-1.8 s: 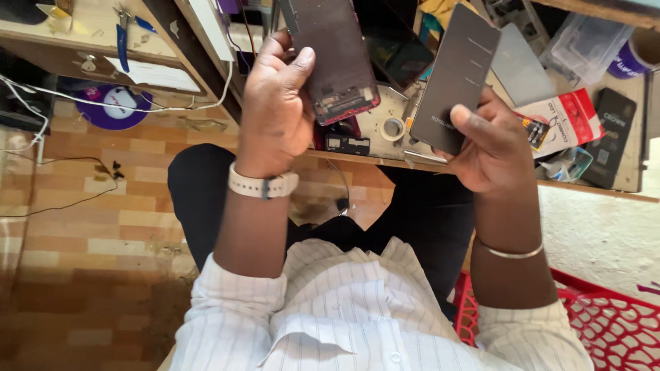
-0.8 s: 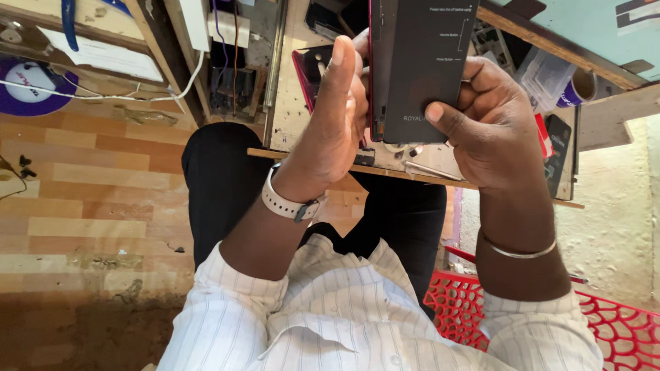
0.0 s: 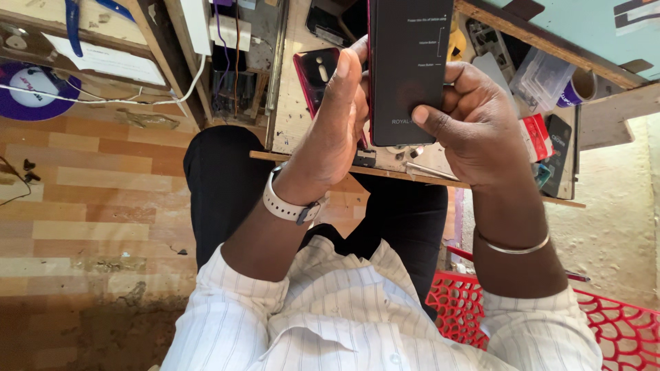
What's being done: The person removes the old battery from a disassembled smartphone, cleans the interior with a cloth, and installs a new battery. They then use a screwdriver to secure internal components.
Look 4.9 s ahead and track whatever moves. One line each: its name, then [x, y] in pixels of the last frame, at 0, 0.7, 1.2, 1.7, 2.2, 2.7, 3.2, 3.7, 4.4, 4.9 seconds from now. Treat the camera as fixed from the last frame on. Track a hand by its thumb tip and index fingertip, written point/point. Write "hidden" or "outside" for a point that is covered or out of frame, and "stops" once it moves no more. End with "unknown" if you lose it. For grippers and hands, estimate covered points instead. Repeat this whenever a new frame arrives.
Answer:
red disassembled smartphone body: [372, 67] outside [438, 26] [436, 42] [429, 48] [455, 23] [459, 28] [458, 41] [432, 57] [417, 39]
black replacement phone screen: [410, 64] [431, 9] [412, 25] [401, 38] [400, 43] [407, 62] [423, 58] [423, 60] [402, 65] [385, 56]
clear protective film: hidden hidden hidden hidden hidden hidden hidden hidden [438, 32] [436, 66]
left hand: [338, 62]/[395, 38] outside [415, 46]/[410, 24] [383, 59]/[417, 52] [364, 67]/[408, 57] [431, 95]/[410, 31] [443, 104]/[418, 26] [442, 91]/[415, 28] [432, 89]/[411, 31] [412, 57]/[401, 20]
right hand: [421, 115]/[420, 78] [429, 72]/[437, 23] [395, 143]/[438, 49] [395, 172]/[439, 103] [403, 175]/[449, 112] [460, 57]/[460, 40] [465, 55]/[461, 57] [467, 42]/[462, 45] [455, 49]/[451, 52] [454, 96]/[459, 98]

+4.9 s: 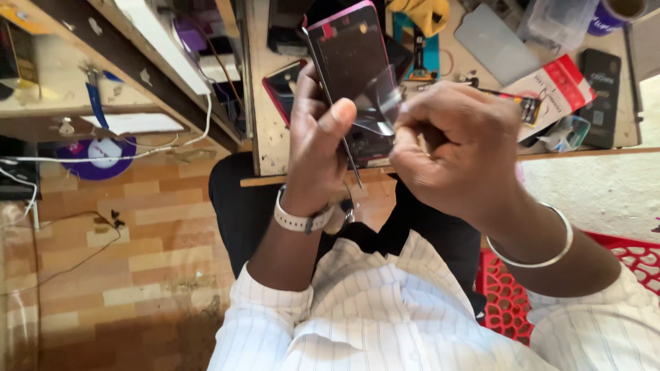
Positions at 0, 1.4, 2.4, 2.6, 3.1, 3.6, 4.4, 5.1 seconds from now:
red disassembled smartphone body: [356, 77] [359, 97] hidden hidden [396, 43] [397, 43] [379, 66] [366, 83]
black replacement phone screen: [330, 103] [316, 113] [357, 96] [351, 94] [394, 114] [399, 115] [371, 103] hidden
clear protective film: [379, 101] hidden hidden hidden hidden [468, 248] stops
left hand: [346, 107]/[343, 56] [320, 122]/[336, 74] [301, 88]/[334, 83] [334, 95]/[334, 68] [380, 118]/[383, 65] [386, 112]/[388, 63] [360, 107]/[354, 73] [373, 107]/[362, 73]
right hand: [407, 124]/[409, 127] [400, 163]/[430, 129] [383, 152]/[396, 98] [375, 173]/[399, 102] [455, 65]/[430, 67] [454, 65]/[433, 73] [420, 148]/[415, 144] [408, 134]/[412, 117]

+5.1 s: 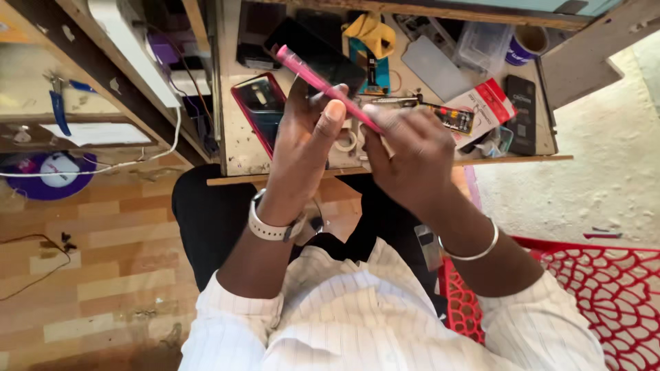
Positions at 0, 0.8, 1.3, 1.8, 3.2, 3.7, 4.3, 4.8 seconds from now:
red disassembled smartphone body: [328, 90] [301, 101] [298, 102] [296, 103] [293, 90] [282, 97] stops
left hand: [334, 110]/[325, 82] [334, 112]/[318, 85] [326, 103]/[298, 80] [325, 110]/[279, 79] [347, 135]/[266, 81] [343, 144]/[235, 85] [341, 148]/[226, 87] [345, 148]/[224, 94]
right hand: [367, 135]/[369, 119] [370, 128]/[374, 101] [360, 145]/[365, 124] [364, 140]/[369, 123] [361, 135]/[362, 116] [361, 147]/[359, 125] [359, 150]/[358, 127] [364, 147]/[369, 125]

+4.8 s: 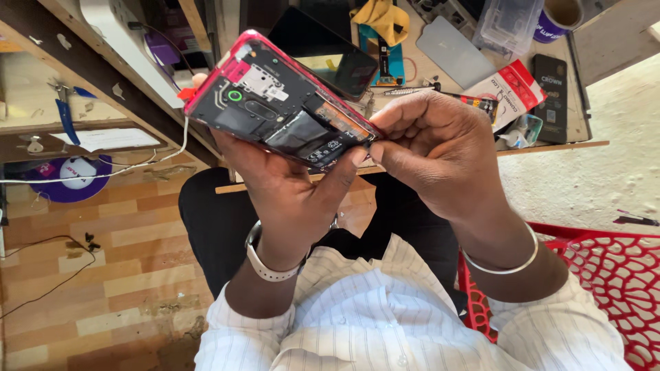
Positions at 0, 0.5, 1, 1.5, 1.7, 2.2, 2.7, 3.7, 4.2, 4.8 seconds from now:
left hand: [354, 153]/[219, 101] [346, 155]/[219, 95] [346, 155]/[216, 89] [348, 159]/[221, 90] [348, 157]/[217, 90] [347, 152]/[201, 98] [344, 158]/[207, 91] [346, 154]/[209, 90] [346, 156]/[201, 92] [346, 157]/[201, 86]
right hand: [375, 150]/[380, 126] [375, 150]/[367, 126] [377, 148]/[372, 128] [373, 143]/[369, 124] [373, 150]/[369, 128] [372, 154]/[366, 131] [371, 156]/[365, 133] [372, 149]/[364, 127] [368, 153]/[363, 134] [367, 156]/[362, 136]

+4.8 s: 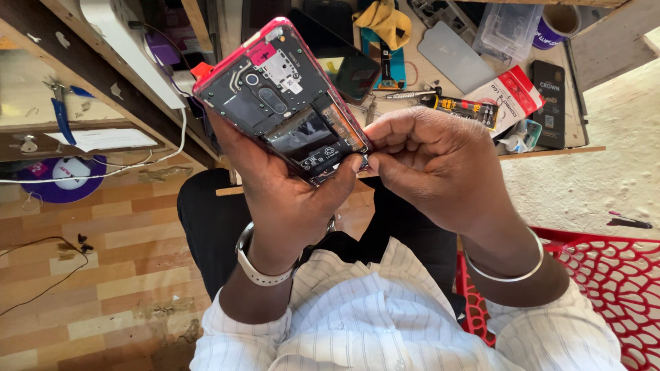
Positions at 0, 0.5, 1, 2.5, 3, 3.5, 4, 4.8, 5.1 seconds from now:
red disassembled smartphone body: [282, 103] [281, 104] [284, 102] [320, 131] [321, 139] [314, 139] [311, 136] [276, 100] [270, 97]
left hand: [353, 159]/[208, 86] [354, 162]/[208, 97] [353, 159]/[214, 95] [329, 152]/[328, 86] [324, 155]/[342, 105] [317, 160]/[335, 103] [314, 164]/[331, 98] [343, 151]/[195, 95] [336, 147]/[196, 84]
right hand: [372, 158]/[367, 138] [367, 163]/[368, 139] [373, 157]/[367, 133] [360, 188]/[354, 156] [355, 204]/[344, 168] [350, 210]/[341, 164] [349, 205]/[347, 168] [366, 164]/[372, 149] [371, 156]/[375, 139]

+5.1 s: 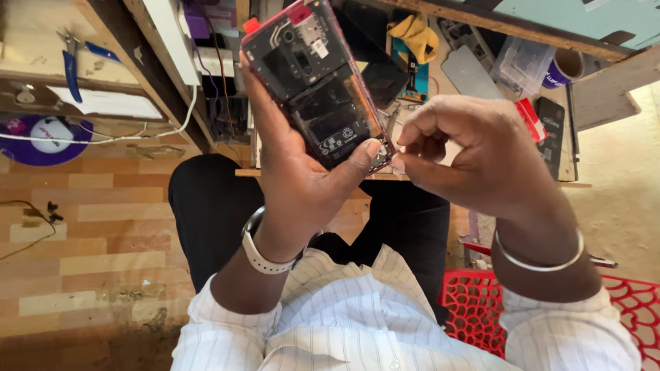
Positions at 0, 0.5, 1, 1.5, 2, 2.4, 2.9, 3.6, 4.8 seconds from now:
red disassembled smartphone body: [318, 88] [316, 90] [322, 93] [323, 110] [365, 177] [410, 210] [414, 211] [401, 223] [390, 227]
small clear bottle with white cap: [525, 165] [525, 165] [525, 165] [525, 165] [525, 165] [525, 165] [525, 165] [525, 165] [542, 167]
left hand: [373, 145]/[250, 63] [377, 149]/[244, 83] [375, 139]/[265, 68] [331, 128]/[287, 85] [293, 166]/[351, 173] [407, 212]/[411, 199] [409, 222]/[410, 199] [386, 218]/[390, 207] [387, 232]/[393, 214]
right hand: [400, 158]/[407, 144] [387, 156]/[403, 143] [393, 147]/[389, 132] [384, 147]/[370, 120] [423, 160]/[412, 126] [437, 169]/[455, 131] [406, 194]/[421, 174] [396, 203]/[409, 194] [556, 165]/[571, 154]

